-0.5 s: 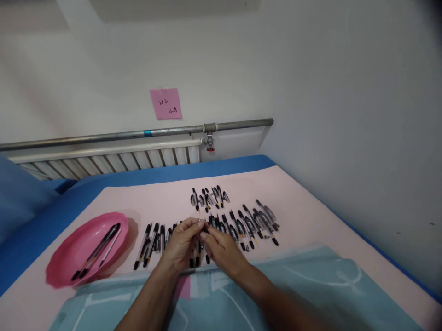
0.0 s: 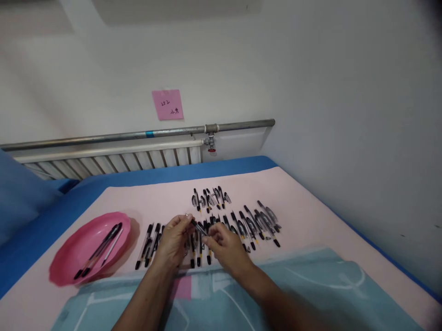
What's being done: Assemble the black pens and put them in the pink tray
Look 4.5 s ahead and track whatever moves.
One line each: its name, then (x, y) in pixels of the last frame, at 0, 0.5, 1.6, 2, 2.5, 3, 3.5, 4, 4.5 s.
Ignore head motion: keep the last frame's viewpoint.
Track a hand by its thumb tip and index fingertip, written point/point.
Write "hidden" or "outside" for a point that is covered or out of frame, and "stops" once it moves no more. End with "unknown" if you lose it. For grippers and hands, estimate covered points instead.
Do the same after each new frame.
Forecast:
black pen: (202, 230) (201, 229) (203, 233) (219, 219) (230, 210) (213, 220) (207, 224) (209, 226) (211, 223)
clear and black pen cap: hidden hidden hidden hidden hidden (188, 202) (190, 208) (200, 213) (204, 212)
left hand: (193, 216)/(191, 221) (191, 215)/(194, 213) (197, 218)/(199, 221) (194, 201)/(194, 205) (195, 204)/(193, 202) (188, 203)/(191, 199) (191, 208)/(192, 206) (205, 215)/(203, 217) (210, 218)/(206, 222)
right hand: (205, 237)/(208, 238) (207, 234)/(207, 244) (204, 238)/(210, 248) (215, 222)/(217, 230) (225, 216)/(225, 222) (214, 226)/(216, 237) (209, 231)/(212, 242) stops

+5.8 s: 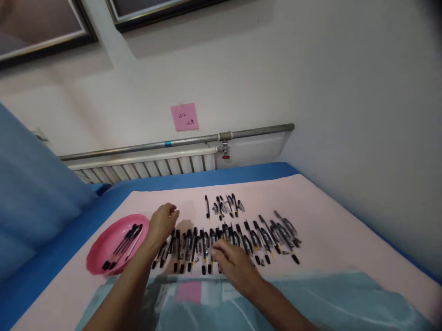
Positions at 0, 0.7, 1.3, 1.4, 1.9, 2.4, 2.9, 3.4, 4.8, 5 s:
thin black ink refill: (207, 206) (207, 206) (207, 206) (207, 206) (203, 213) (205, 202) (197, 206) (197, 206) hidden hidden
black pen: hidden hidden (227, 230) (229, 226) hidden hidden hidden hidden (240, 219) (246, 217)
left hand: (176, 211)/(175, 209) (203, 212)/(203, 211) (226, 232)/(227, 228) (233, 237)/(234, 235) (200, 211)/(199, 213) (205, 204)/(207, 204) (200, 209)/(200, 207) (200, 210)/(199, 208) (209, 204)/(210, 203) (212, 204)/(212, 204)
right hand: (215, 250)/(214, 258) (219, 251)/(215, 256) (233, 227)/(226, 231) (232, 227)/(225, 231) (242, 220)/(237, 226) (234, 226)/(235, 238) (221, 237)/(226, 252) (219, 238)/(222, 253) (240, 223)/(240, 236) (244, 220)/(245, 234)

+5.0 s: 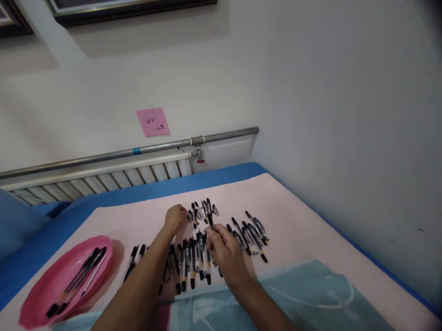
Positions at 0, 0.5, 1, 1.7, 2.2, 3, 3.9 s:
black pen: (211, 224) (210, 225) (207, 228) (189, 243) stops
left hand: (185, 212)/(186, 212) (186, 215)/(187, 215) (183, 216)/(185, 215) (180, 227)/(181, 224) (180, 230)/(181, 227) (182, 233)/(184, 232) (181, 232)/(183, 236)
right hand: (209, 228)/(211, 243) (208, 229)/(209, 244) (204, 233)/(206, 246) (192, 245)/(195, 260) (192, 246)/(194, 260) stops

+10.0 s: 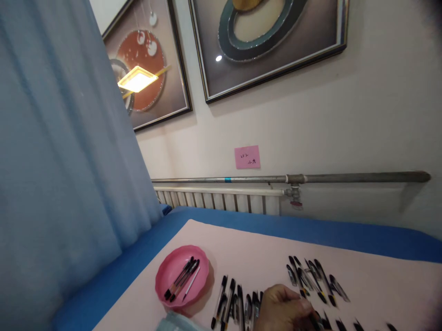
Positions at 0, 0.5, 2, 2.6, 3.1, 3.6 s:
black pen: (316, 321) (316, 327) (325, 326) (310, 317) (323, 328) (324, 326)
clear and black pen cap: hidden hidden (289, 274) (295, 290) (305, 301) (308, 300)
left hand: (308, 299)/(297, 300) (310, 306)/(304, 309) (288, 275)/(289, 268) (302, 298)/(295, 294) (315, 312)/(303, 308) (320, 314)/(310, 311)

